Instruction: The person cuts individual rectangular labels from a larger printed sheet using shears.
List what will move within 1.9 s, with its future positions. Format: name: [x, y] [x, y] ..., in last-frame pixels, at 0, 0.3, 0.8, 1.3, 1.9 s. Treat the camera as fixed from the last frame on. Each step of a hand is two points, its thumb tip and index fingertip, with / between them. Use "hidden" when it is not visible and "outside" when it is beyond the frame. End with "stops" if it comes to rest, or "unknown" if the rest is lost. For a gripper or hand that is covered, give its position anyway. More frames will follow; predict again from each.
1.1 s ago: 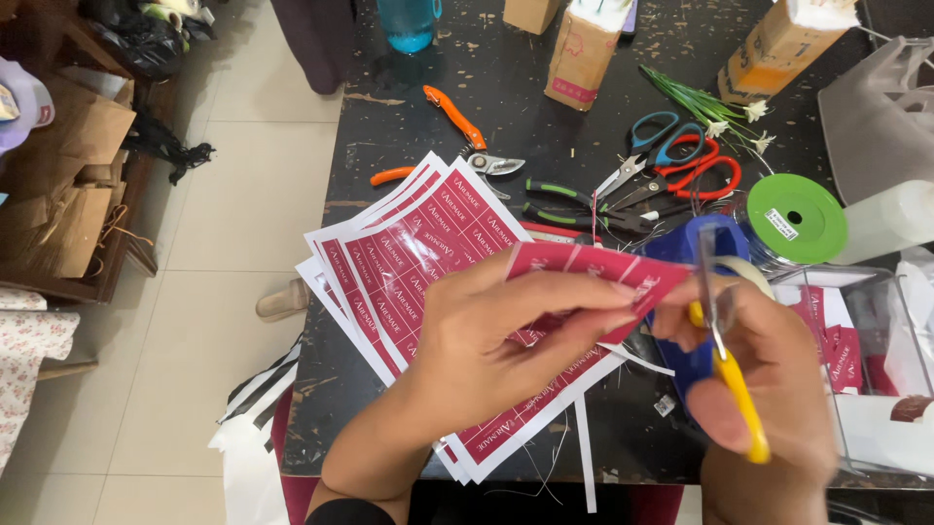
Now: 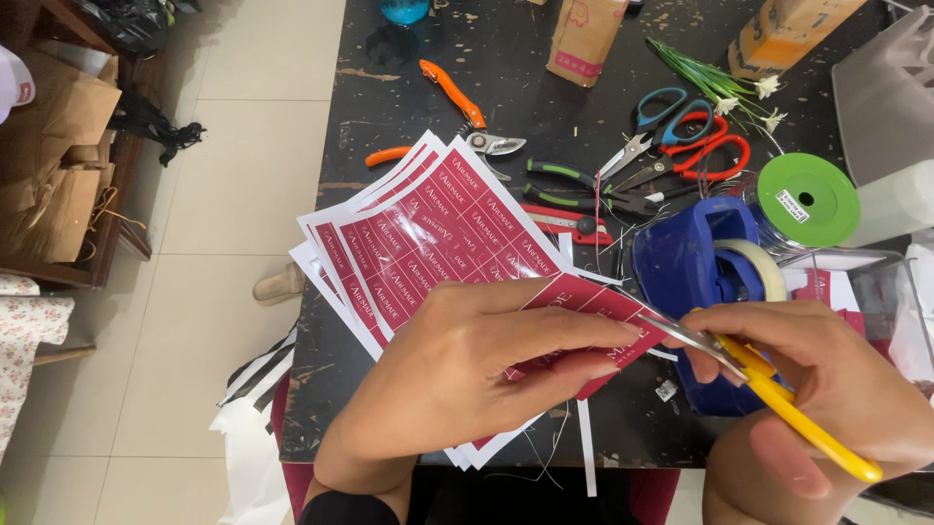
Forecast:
yellow-handled scissors: [741, 372] [744, 365] [722, 322] [671, 344] [674, 343]
maroon label strip: [576, 332] [576, 333] [594, 242] [585, 231] [600, 230]
left hand: [605, 362]/[635, 332] [605, 363]/[630, 333] [609, 279]/[622, 210] [616, 278]/[607, 209] [616, 272]/[621, 207]
right hand: [791, 421]/[681, 336] [714, 372]/[686, 342] [677, 437]/[674, 299] [675, 403]/[624, 323] [679, 393]/[624, 329]

